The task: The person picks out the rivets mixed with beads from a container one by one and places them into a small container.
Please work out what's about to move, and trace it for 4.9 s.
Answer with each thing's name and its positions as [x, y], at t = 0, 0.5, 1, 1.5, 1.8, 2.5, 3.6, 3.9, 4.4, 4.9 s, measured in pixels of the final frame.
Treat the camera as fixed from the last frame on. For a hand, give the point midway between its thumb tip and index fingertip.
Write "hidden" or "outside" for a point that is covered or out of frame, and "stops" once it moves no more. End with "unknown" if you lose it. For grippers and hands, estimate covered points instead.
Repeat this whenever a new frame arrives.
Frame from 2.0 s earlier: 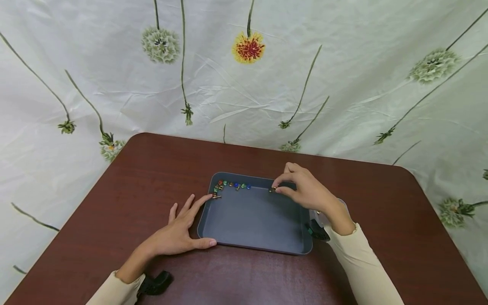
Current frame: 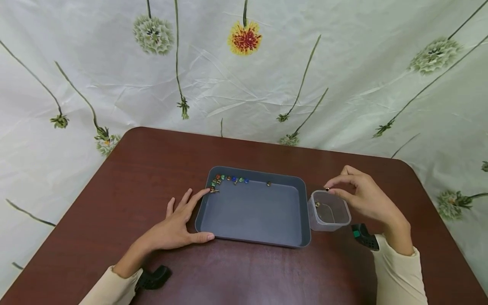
right hand: [318, 191] [321, 192] [318, 192] [309, 192] [303, 192] [278, 186] [243, 187] [236, 184] [230, 183] [226, 183]

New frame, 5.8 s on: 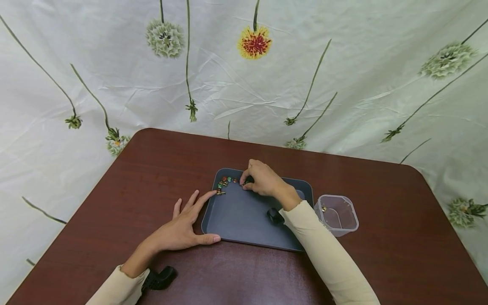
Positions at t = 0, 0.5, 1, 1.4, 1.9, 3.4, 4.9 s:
small brass rivet: [242, 186] [243, 185] hidden hidden hidden [300, 190] hidden
right hand: [232, 187] [233, 185] [238, 185] [241, 184] [246, 184] [289, 193] [322, 198]

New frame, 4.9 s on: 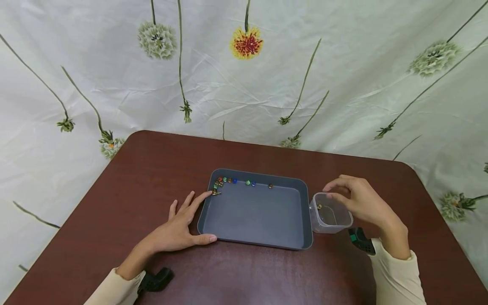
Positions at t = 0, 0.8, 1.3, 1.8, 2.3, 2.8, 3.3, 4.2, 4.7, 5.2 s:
right hand: [316, 195] [304, 197] [277, 196] [254, 193] [235, 192] [221, 189] [212, 192] [211, 195] stops

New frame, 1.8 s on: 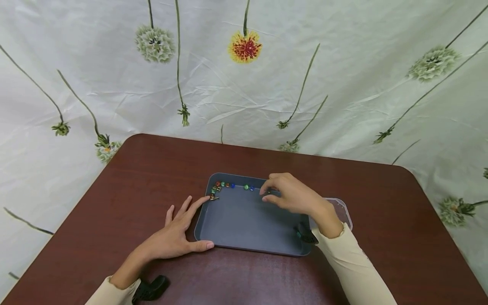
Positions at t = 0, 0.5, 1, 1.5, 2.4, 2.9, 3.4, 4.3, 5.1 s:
small brass rivet: [217, 198] [217, 198] [217, 198] [217, 198] [217, 199] [217, 200] [217, 201] [224, 195] [239, 189]
right hand: [252, 198] [234, 196] [219, 193] [210, 196] [208, 200] [209, 200] [207, 202] [215, 196] [232, 192]

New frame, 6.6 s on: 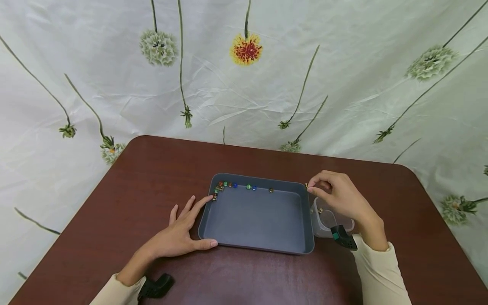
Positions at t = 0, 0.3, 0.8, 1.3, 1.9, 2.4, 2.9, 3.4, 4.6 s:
small brass rivet: [307, 186] [320, 189] [327, 194] hidden hidden hidden hidden hidden hidden
right hand: [300, 191] [314, 194] [319, 199] [318, 200] [305, 198] [290, 197] [270, 201] [253, 200] [220, 195]

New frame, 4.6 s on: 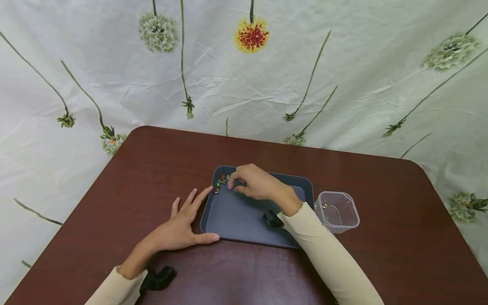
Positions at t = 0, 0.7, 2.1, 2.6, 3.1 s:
right hand: [223, 189] [209, 190] [209, 197] [210, 196] [216, 193]

